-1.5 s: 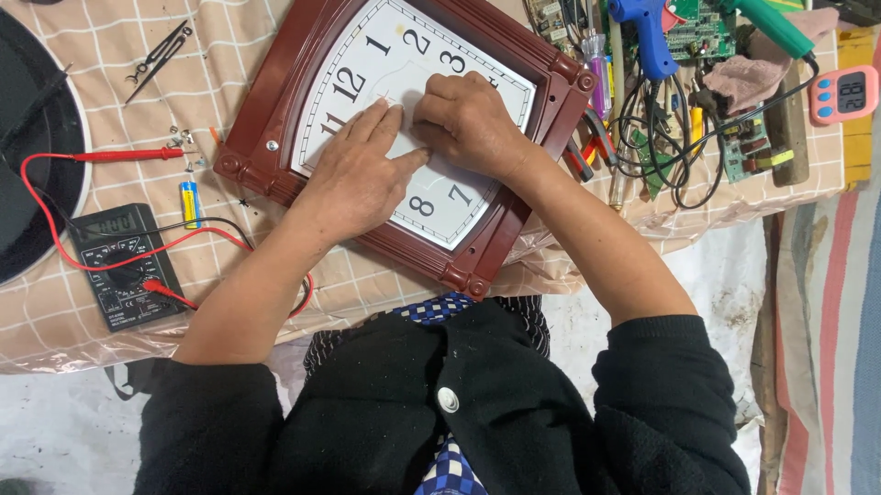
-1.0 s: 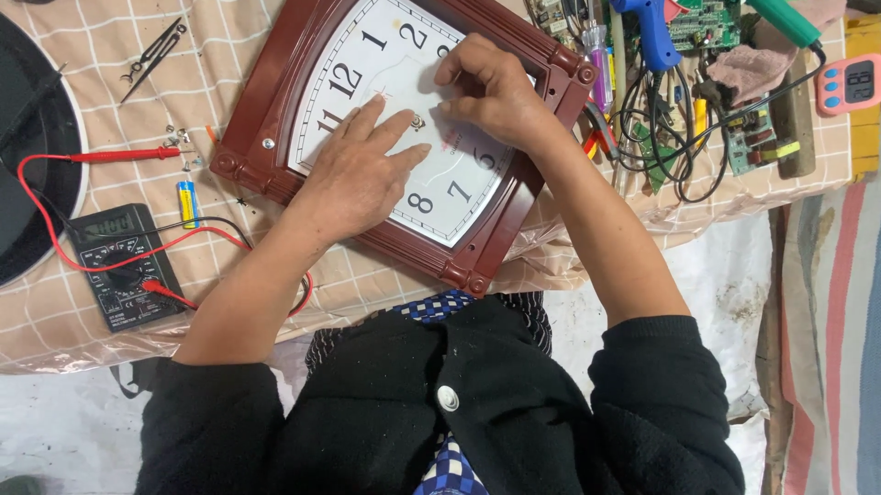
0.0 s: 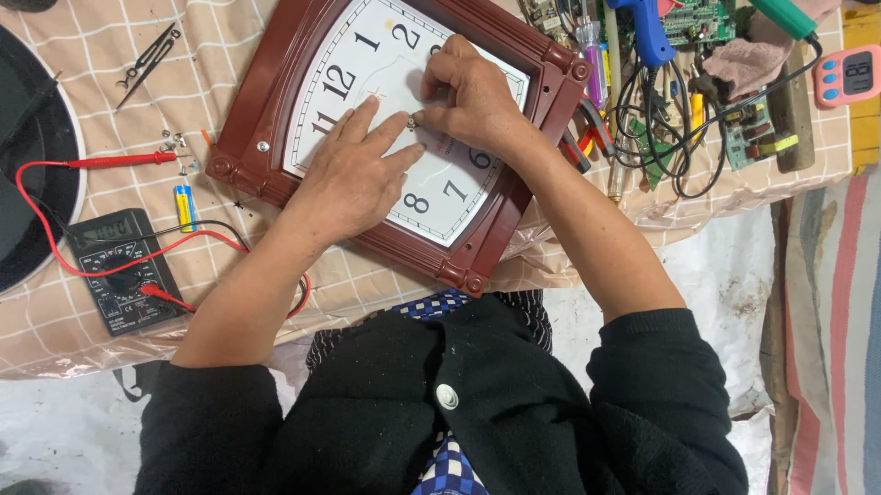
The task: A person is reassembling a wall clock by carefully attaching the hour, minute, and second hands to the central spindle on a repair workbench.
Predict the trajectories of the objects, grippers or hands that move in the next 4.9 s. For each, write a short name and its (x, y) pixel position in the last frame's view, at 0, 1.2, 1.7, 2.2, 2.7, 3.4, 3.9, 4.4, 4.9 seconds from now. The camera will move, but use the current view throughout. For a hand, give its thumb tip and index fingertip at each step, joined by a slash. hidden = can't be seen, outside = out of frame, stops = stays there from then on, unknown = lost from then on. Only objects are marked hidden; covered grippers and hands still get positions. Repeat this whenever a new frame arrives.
left hand: (401, 176)/(420, 147) (406, 127)/(401, 112) (402, 127)/(405, 110) (402, 127)/(398, 116) (402, 124)/(398, 119) (398, 120)/(399, 118) stops

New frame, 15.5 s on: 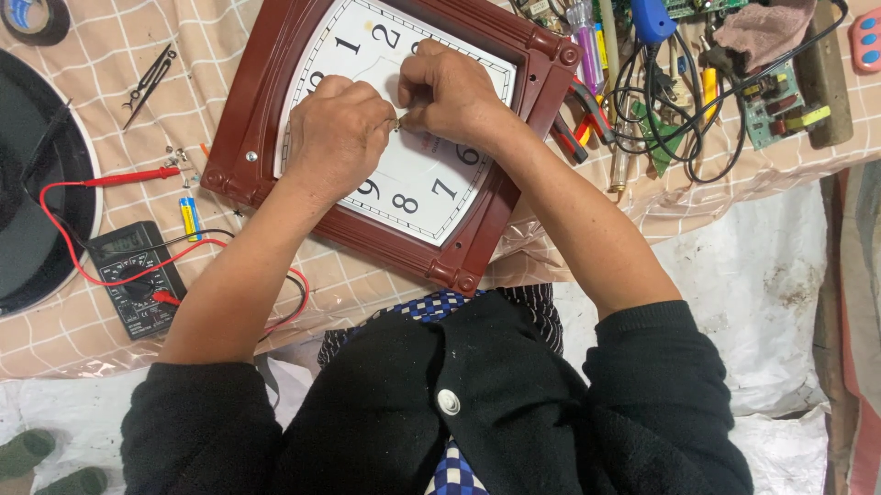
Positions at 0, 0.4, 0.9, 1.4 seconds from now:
small brass nut: (395, 124) (399, 124) (594, 39) hidden
left hand: (381, 120)/(381, 124) (394, 126)/(386, 115) (392, 127)/(387, 123) (398, 132)/(390, 115)
right hand: (412, 128)/(410, 108) (412, 128)/(410, 102) (585, 37)/(592, 42) (559, 136)/(585, 112)

